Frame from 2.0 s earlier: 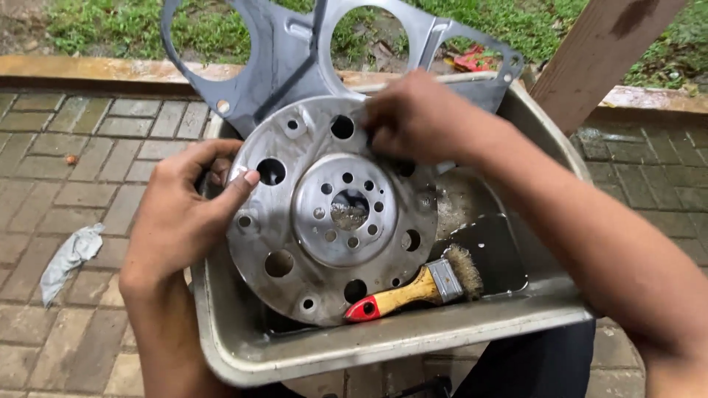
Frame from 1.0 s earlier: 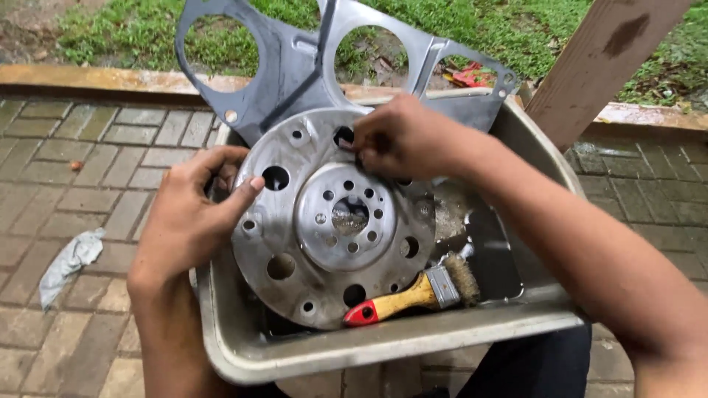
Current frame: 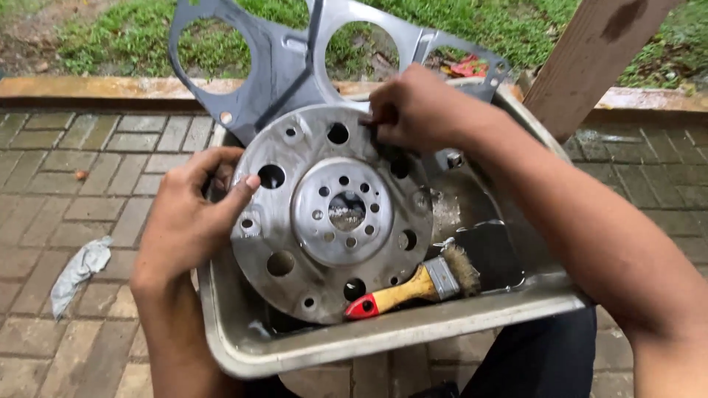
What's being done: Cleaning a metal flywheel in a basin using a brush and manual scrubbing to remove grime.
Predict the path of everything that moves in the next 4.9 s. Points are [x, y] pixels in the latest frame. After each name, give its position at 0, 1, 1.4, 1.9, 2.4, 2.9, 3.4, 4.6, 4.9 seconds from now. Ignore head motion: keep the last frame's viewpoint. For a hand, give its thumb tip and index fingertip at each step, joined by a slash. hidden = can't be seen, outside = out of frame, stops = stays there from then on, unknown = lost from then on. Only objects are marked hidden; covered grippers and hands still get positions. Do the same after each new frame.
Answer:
small dark scrubbing pad: [377, 130] [387, 119] [382, 149] [381, 147] [388, 134] [388, 130] [402, 115] [396, 151] [394, 157]
right hand: [382, 135]/[381, 134] [399, 123]/[394, 123] [385, 149]/[388, 153] [386, 151]/[383, 150] [389, 141]/[392, 139] [397, 134]/[401, 134] [404, 114]/[395, 105] [393, 145]/[397, 151] [389, 161]/[382, 151]

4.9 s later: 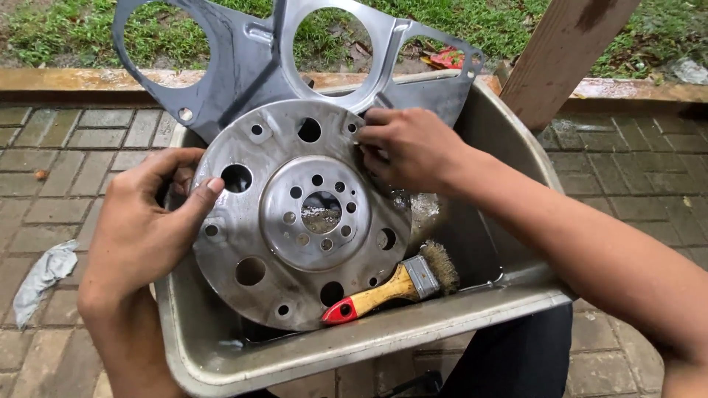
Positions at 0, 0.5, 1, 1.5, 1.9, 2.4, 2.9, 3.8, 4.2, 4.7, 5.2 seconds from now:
small dark scrubbing pad: [368, 153] [365, 158] [365, 159] [365, 156] [383, 124] [363, 160] [360, 162] [362, 160] [373, 149] [379, 139] [381, 145]
right hand: [363, 157]/[356, 146] [356, 161]/[350, 154] [361, 159]/[364, 157] [371, 153]/[372, 152] [393, 116]/[394, 119] [357, 158]/[356, 155] [356, 163]/[354, 162] [360, 160]/[360, 163] [370, 143]/[369, 142] [375, 139]/[375, 139] [381, 143]/[380, 144]

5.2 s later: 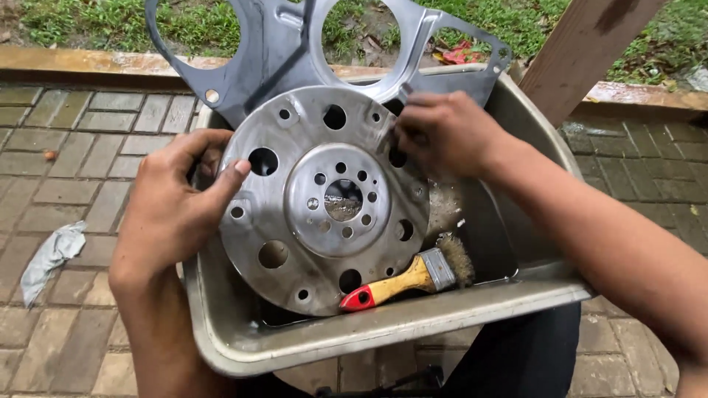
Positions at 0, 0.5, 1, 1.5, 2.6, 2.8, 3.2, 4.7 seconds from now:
small dark scrubbing pad: [403, 137] [396, 146] [390, 140] [383, 145] [369, 143] stops
right hand: [403, 135]/[401, 136] [399, 144]/[399, 150] [391, 137]/[391, 136] [379, 143]/[376, 136] [360, 138]/[365, 139] [370, 133]/[373, 130] [362, 132]/[366, 123] [365, 146]/[365, 131]

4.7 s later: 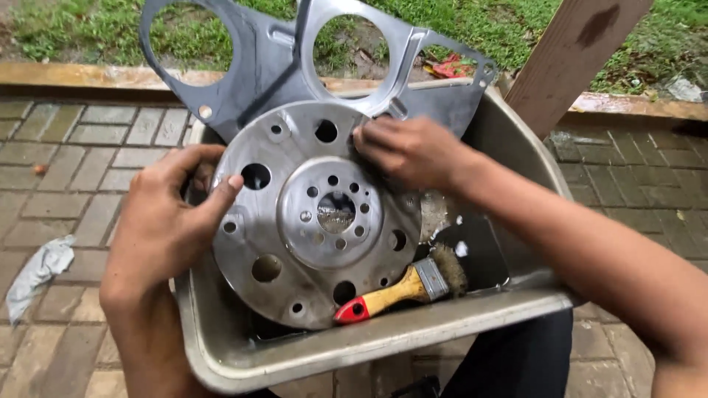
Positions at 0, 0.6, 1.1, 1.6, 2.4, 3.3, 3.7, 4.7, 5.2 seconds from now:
small dark scrubbing pad: [364, 149] [376, 141] [375, 137] [379, 136] [373, 142] [379, 128] [372, 141] [372, 140] [436, 190]
right hand: [358, 156]/[357, 142] [369, 125]/[362, 122] [367, 123]/[363, 122] [366, 118]/[367, 125] [358, 139]/[354, 140] [370, 113]/[366, 121] [363, 127]/[359, 136] [359, 138]/[356, 133] [451, 198]/[442, 209]

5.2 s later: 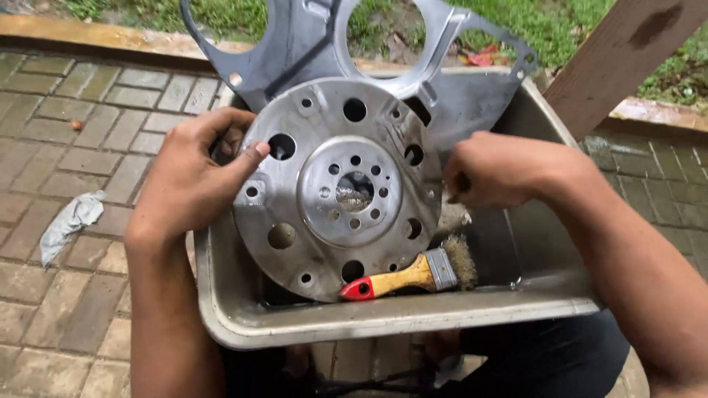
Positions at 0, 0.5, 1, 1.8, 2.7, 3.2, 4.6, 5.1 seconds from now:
small dark scrubbing pad: [456, 186] [441, 171] [426, 156] [406, 129] [380, 153] [382, 152] [399, 165] [416, 177]
right hand: [470, 195]/[460, 206] [495, 250]/[484, 235] [421, 161]/[418, 159] [402, 128]/[394, 116] [372, 146]/[363, 139] [376, 144]/[364, 139] [395, 169]/[398, 171] [420, 189]/[425, 194]

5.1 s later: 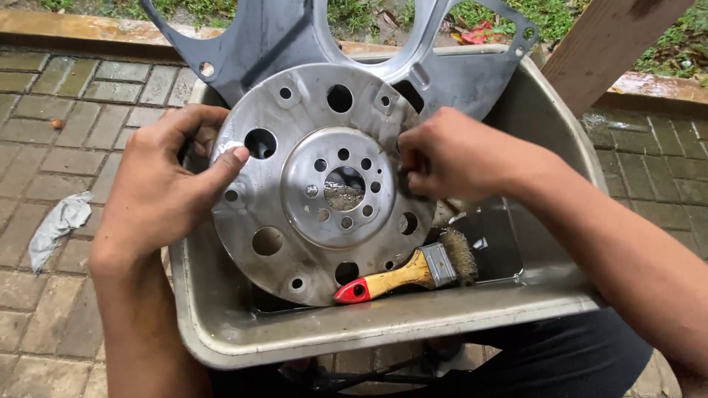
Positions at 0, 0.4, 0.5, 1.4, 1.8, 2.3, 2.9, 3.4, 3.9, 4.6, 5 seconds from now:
small dark scrubbing pad: [410, 167] [427, 155] [411, 174] [428, 141] [411, 169] [420, 162] [412, 178] [407, 155] [406, 160] [438, 137] [461, 124]
left hand: [246, 153]/[237, 130] [246, 153]/[237, 131] [246, 154]/[237, 129] [245, 155]/[233, 126] [245, 154]/[232, 121] [245, 158]/[232, 123] [244, 154]/[231, 122] [243, 154]/[230, 124] [245, 157]/[232, 125] [244, 155]/[234, 125] [226, 169]/[211, 141]
right hand: [415, 180]/[421, 185] [431, 168]/[438, 170] [421, 185]/[428, 186] [430, 149]/[436, 159] [423, 175]/[429, 178] [434, 166]/[432, 174] [424, 184]/[439, 184] [409, 156]/[402, 165] [406, 164]/[408, 177] [418, 165]/[442, 152] [437, 138]/[455, 139]

